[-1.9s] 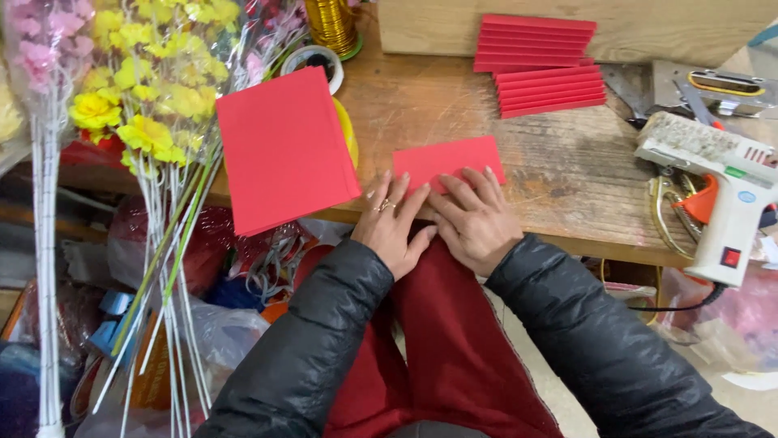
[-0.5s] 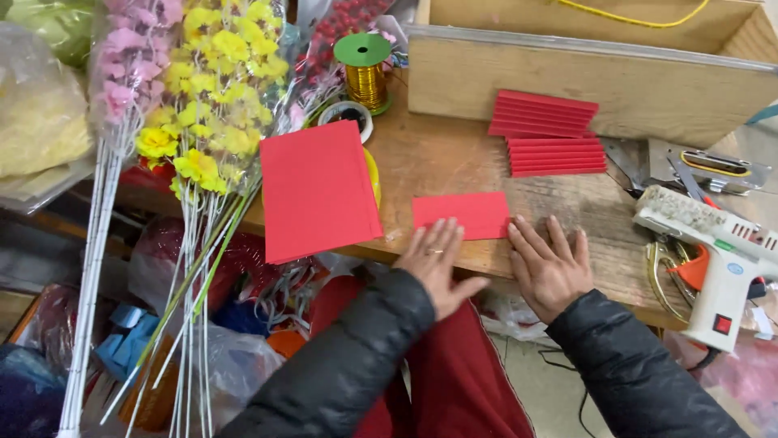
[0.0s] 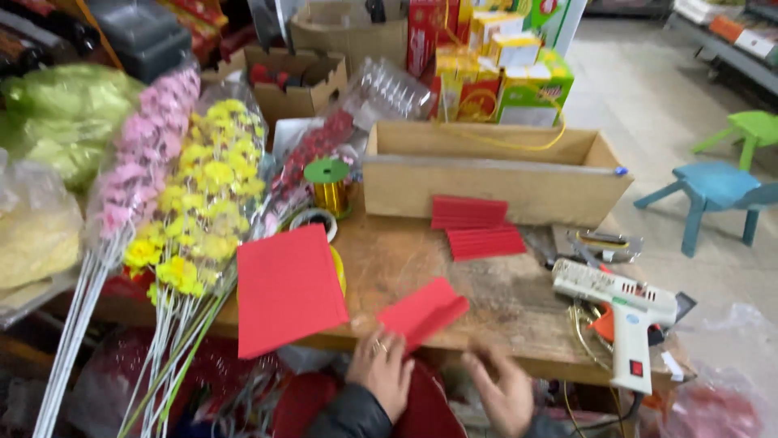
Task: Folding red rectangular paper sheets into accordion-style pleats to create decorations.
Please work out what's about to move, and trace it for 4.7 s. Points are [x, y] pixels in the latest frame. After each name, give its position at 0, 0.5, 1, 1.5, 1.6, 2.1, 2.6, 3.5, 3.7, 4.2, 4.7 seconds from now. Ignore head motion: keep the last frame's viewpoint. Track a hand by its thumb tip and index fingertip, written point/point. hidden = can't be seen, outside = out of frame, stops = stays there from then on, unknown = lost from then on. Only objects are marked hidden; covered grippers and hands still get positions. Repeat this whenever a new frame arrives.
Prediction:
red paper sheet with accordion folds: [422, 313] [449, 292] [421, 316] stops
left hand: [412, 363]/[401, 337] [422, 354]/[417, 331] [424, 338]/[425, 327] [424, 329]/[426, 324] [424, 326]/[425, 317] [413, 326]/[411, 315] [413, 327]/[411, 320] [389, 335]/[389, 314] [401, 337]/[397, 309] [431, 354]/[417, 321] [450, 356]/[421, 323]
right hand: [468, 359]/[469, 345] [476, 330]/[478, 313] [454, 336]/[448, 322] [450, 327]/[449, 323] [446, 322]/[447, 319] [447, 315]/[449, 310] [446, 318]/[450, 314] [419, 351]/[420, 318] [419, 352]/[419, 318] [428, 355]/[424, 319] [450, 359]/[459, 319]

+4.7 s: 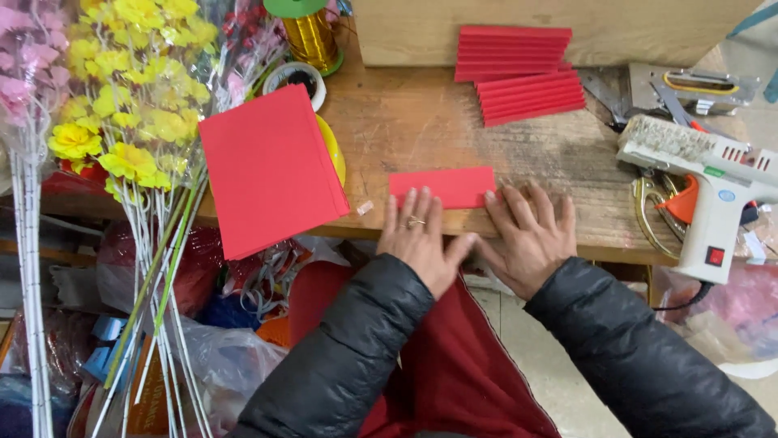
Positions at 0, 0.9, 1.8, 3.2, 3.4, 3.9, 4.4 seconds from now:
red paper sheet with accordion folds: [442, 187] [464, 207] [468, 232] [442, 201] stops
left hand: [474, 241]/[438, 202] [441, 270]/[417, 229] [434, 240]/[443, 222] [426, 211]/[425, 201] [427, 214]/[425, 206] [426, 216]/[426, 209] [429, 241]/[429, 205]
right hand: [473, 243]/[487, 196] [509, 258]/[527, 229] [504, 236]/[494, 220] [459, 196]/[457, 186] [464, 199]/[463, 189] [461, 202]/[462, 194] [435, 238]/[436, 201]

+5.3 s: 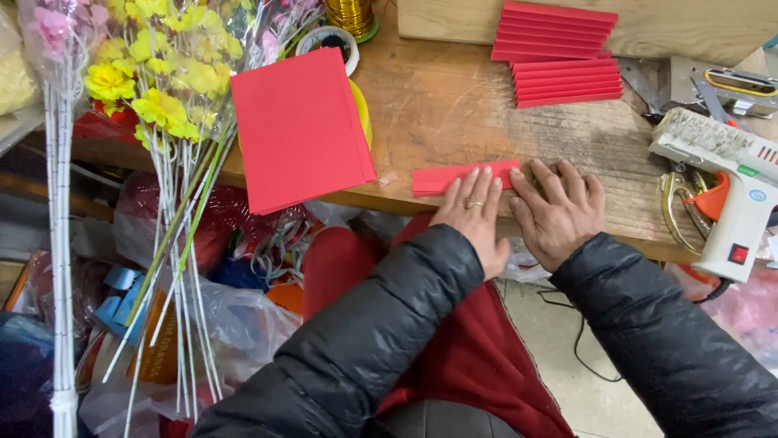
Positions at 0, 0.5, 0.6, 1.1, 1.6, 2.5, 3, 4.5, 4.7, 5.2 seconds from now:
red paper sheet with accordion folds: [466, 176] [468, 180] [467, 180] [497, 198] [495, 196] [466, 181] [465, 182] [459, 253] [456, 260] [500, 295]
left hand: [503, 245]/[496, 182] [453, 243]/[426, 188] [455, 240]/[427, 188] [492, 260]/[490, 234] [473, 204]/[470, 196] [450, 183]/[451, 169] [449, 185]/[451, 171] [479, 247]/[462, 231] [484, 273]/[461, 242] [505, 319]/[501, 308]
right hand: [514, 202]/[510, 168] [526, 200]/[525, 168] [531, 205]/[547, 164] [512, 238]/[510, 240] [513, 215]/[518, 186] [484, 183]/[489, 172] [486, 184]/[490, 172] [487, 270]/[478, 263] [512, 268]/[502, 242] [510, 284]/[499, 264]

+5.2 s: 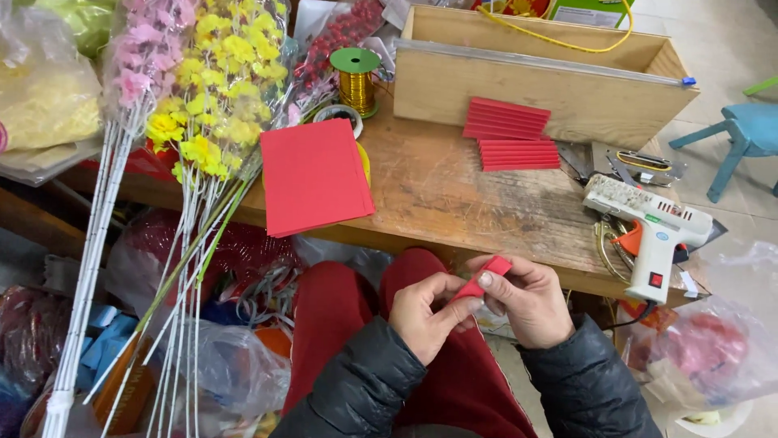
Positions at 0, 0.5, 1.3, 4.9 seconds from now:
red paper sheet with accordion folds: [475, 286] [476, 286] [494, 279] [428, 345]
left hand: [479, 302]/[476, 297] [480, 303]/[475, 300] [477, 323]/[475, 326] [383, 300]/[388, 294]
right hand: [482, 277]/[474, 265] [485, 274]/[473, 267] [512, 234]/[502, 235] [470, 369]/[471, 371]

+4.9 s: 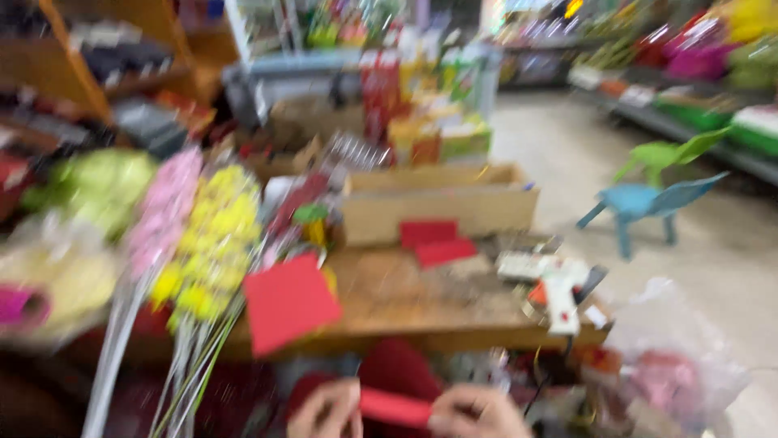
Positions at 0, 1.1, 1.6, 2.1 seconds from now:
left hand: [353, 377]/[356, 373] [378, 400]/[368, 374] [385, 412]/[371, 373] [377, 411]/[366, 374]
right hand: [433, 421]/[436, 425] [426, 429]/[420, 405] [436, 419]/[433, 390] [436, 428]/[428, 396]

